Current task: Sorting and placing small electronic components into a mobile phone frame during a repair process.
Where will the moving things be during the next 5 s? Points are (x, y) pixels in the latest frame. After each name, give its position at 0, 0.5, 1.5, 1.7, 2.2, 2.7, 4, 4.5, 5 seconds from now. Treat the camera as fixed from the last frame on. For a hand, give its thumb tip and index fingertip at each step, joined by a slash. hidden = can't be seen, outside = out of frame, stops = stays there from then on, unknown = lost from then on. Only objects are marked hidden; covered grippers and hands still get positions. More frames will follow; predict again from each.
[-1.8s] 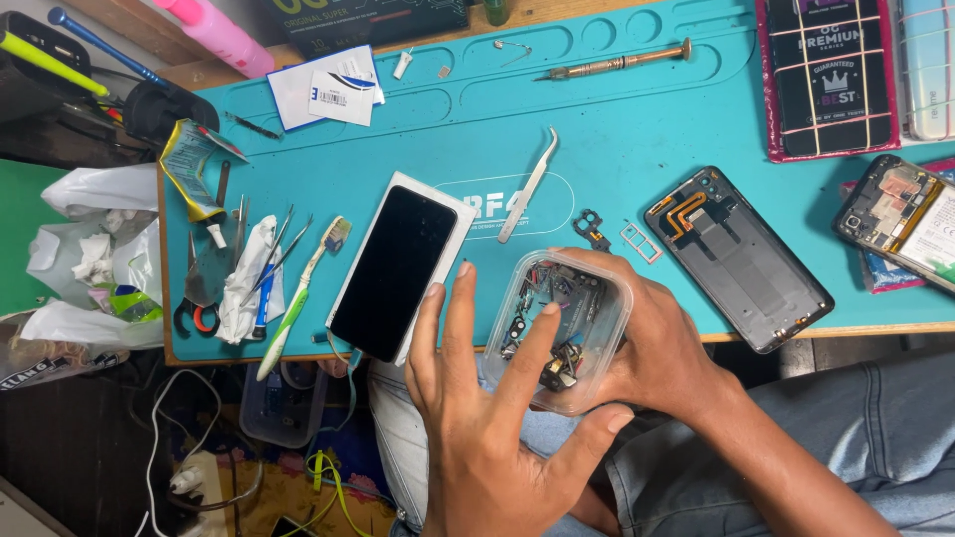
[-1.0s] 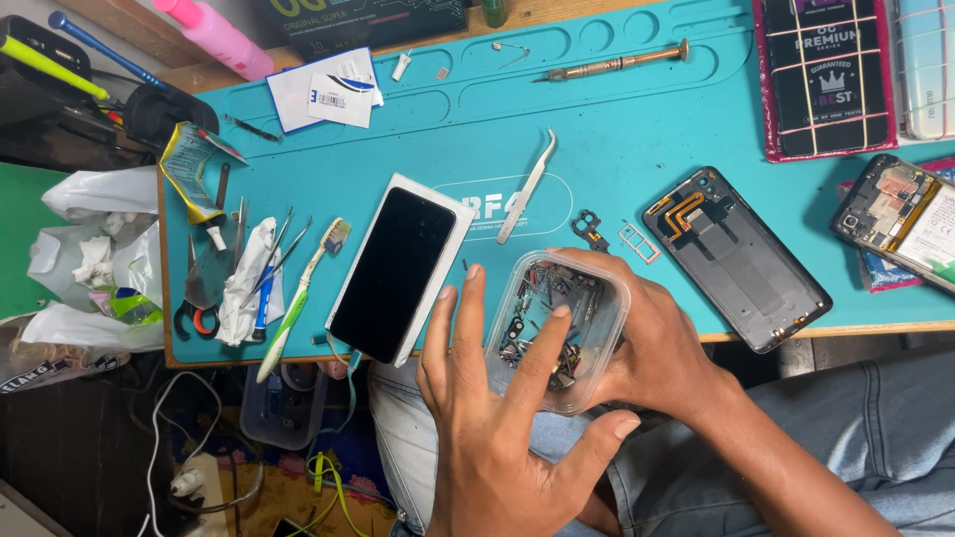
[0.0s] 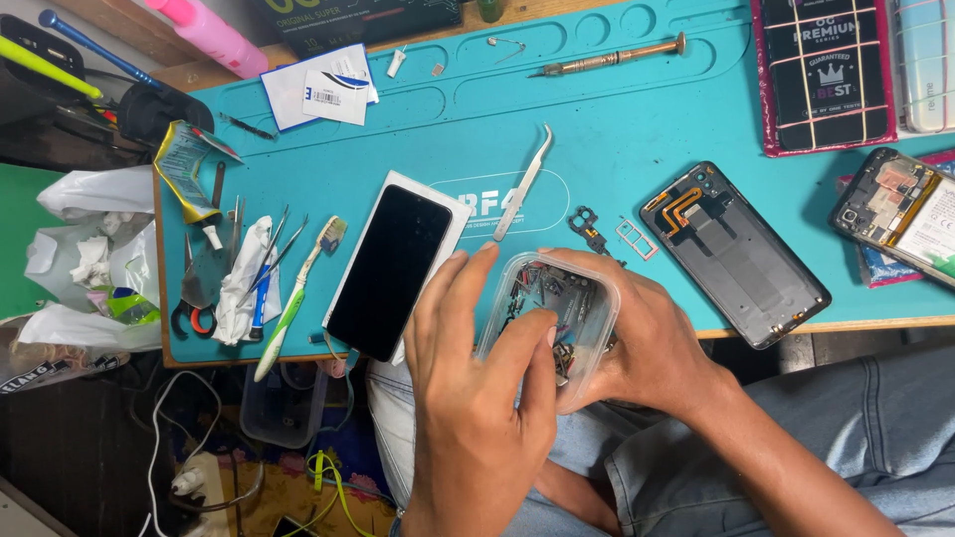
left hand: (535, 329)/(548, 321) (549, 351)/(570, 333) (554, 397)/(552, 341) (564, 387)/(554, 318) (544, 399)/(519, 329) (576, 387)/(545, 323) (545, 327)/(552, 338) (531, 333)/(539, 336) (543, 333)/(540, 330)
right hand: (536, 386)/(549, 259) (533, 378)/(548, 259) (535, 414)/(551, 258) (539, 407)/(552, 254) (538, 412)/(552, 256) (530, 393)/(550, 257) (538, 377)/(548, 257) (539, 369)/(545, 255) (542, 367)/(545, 256)

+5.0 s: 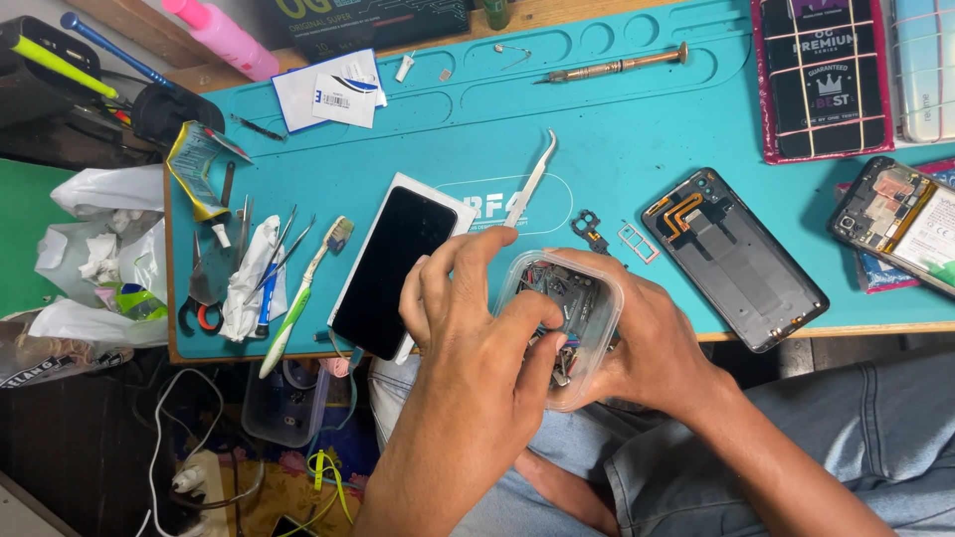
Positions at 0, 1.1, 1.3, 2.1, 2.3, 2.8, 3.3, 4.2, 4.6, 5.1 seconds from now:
clear plastic tub of small phone parts: (557, 328) (567, 304) (584, 309) (570, 326) (566, 329) stops
left hand: (550, 334)/(547, 331) (168, 468)/(145, 480) (143, 476)/(142, 474) (609, 416)/(525, 331) (622, 396)/(526, 307) (617, 389)/(555, 319) (635, 396)/(581, 314) (618, 406)/(568, 329) (586, 384)/(534, 323) (589, 390)/(528, 310)
right hand: (547, 369)/(552, 259) (546, 376)/(561, 237) (549, 391)/(555, 250) (543, 399)/(569, 254) (543, 401)/(567, 254) (545, 391)/(562, 257) (560, 382)/(560, 258) (548, 382)/(558, 259) (537, 406)/(558, 258) (541, 412)/(558, 257)

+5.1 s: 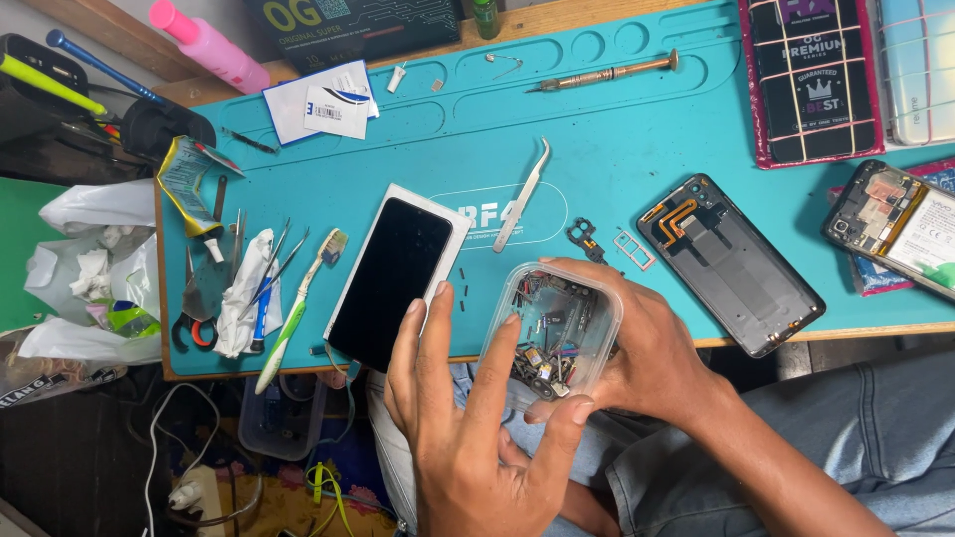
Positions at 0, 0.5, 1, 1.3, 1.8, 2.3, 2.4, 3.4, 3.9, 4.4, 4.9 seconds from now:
left hand: (581, 403)/(518, 322) (594, 400)/(536, 322) (615, 403)/(563, 315) (615, 414)/(561, 337) (619, 409)/(566, 323) (545, 341)/(548, 323) (550, 333)/(551, 317) (538, 378)/(563, 349) (549, 379)/(580, 332) (537, 387)/(569, 360) (564, 353)/(590, 338)
right hand: (535, 423)/(549, 266) (530, 413)/(550, 267) (544, 388)/(551, 268) (544, 398)/(549, 267) (548, 401)/(549, 268) (530, 391)/(552, 271) (531, 393)/(551, 271) (532, 405)/(551, 273) (538, 414)/(554, 273) (538, 389)/(555, 280) (538, 404)/(556, 279)

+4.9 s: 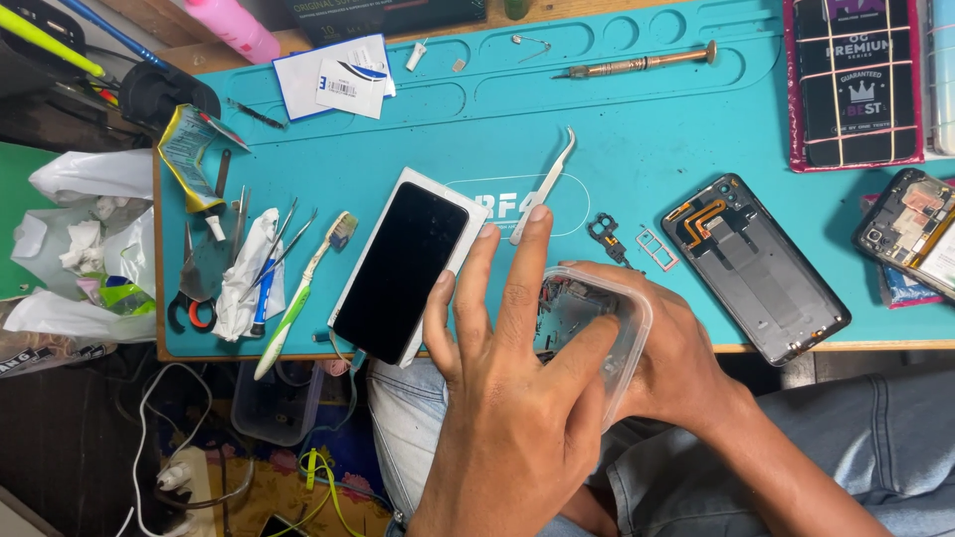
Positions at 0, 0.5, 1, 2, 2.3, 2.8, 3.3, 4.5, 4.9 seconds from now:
left hand: (595, 353)/(621, 338) (564, 350)/(585, 333) (566, 324)/(608, 313) (574, 367)/(604, 353) (554, 375)/(602, 339) (540, 400)/(559, 336) (580, 368)/(578, 287) (575, 378)/(568, 297) (577, 338)/(594, 297)
right hand: (553, 402)/(578, 274) (557, 373)/(577, 274) (545, 406)/(573, 269) (549, 402)/(575, 274) (553, 391)/(578, 273) (544, 403)/(571, 269) (547, 399)/(573, 269) (551, 415)/(574, 271) (547, 391)/(574, 266)

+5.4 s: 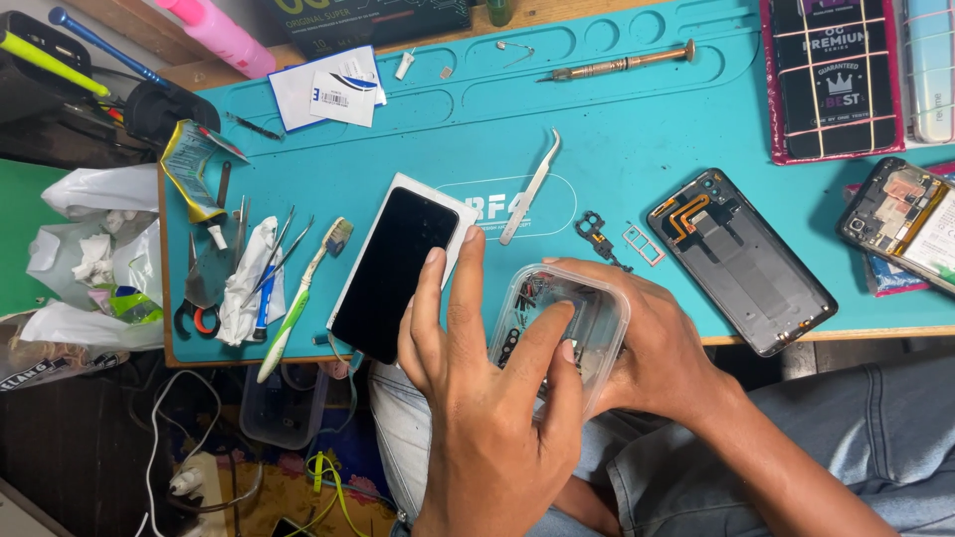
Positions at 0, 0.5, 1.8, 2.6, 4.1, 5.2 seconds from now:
left hand: (557, 348)/(569, 312) (562, 335)/(560, 334) (531, 343)/(540, 330) (572, 381)/(532, 311) (585, 378)/(549, 317) (568, 372)/(545, 312)
right hand: (536, 396)/(556, 267) (536, 393)/(557, 270) (535, 397)/(557, 268) (536, 415)/(558, 264) (545, 407)/(565, 259) (546, 403)/(567, 262)

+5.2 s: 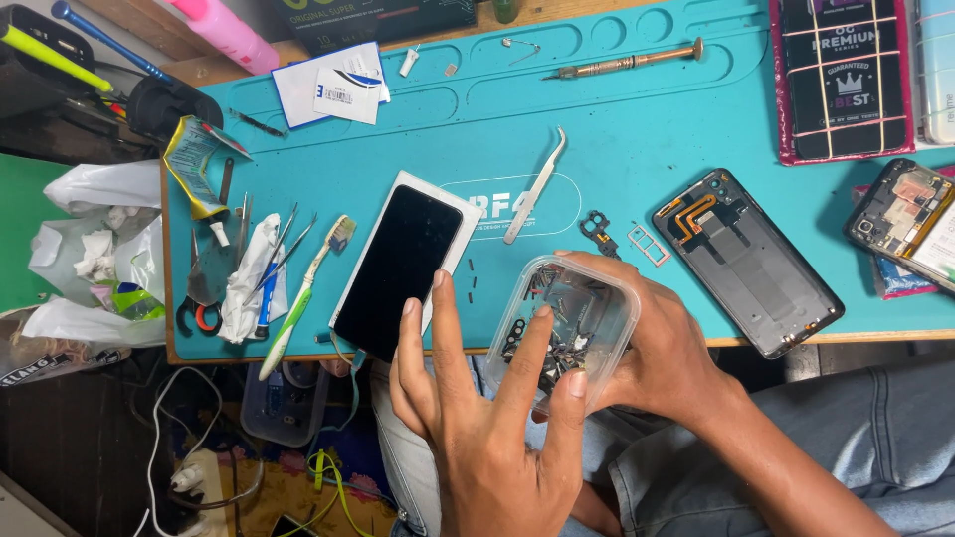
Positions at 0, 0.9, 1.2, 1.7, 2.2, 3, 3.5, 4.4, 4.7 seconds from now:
left hand: (572, 374)/(549, 313) (588, 368)/(560, 300) (608, 388)/(573, 322) (605, 383)/(583, 324) (589, 379)/(540, 307) (601, 387)/(565, 323) (607, 392)/(549, 312) (605, 372)/(568, 300) (607, 370)/(565, 295)
right hand: (548, 404)/(571, 263) (544, 408)/(568, 262) (540, 395)/(564, 263) (552, 378)/(564, 260) (541, 423)/(563, 261) (539, 422)/(561, 260) (540, 419)/(562, 261) (542, 405)/(564, 260) (561, 399)/(564, 260)

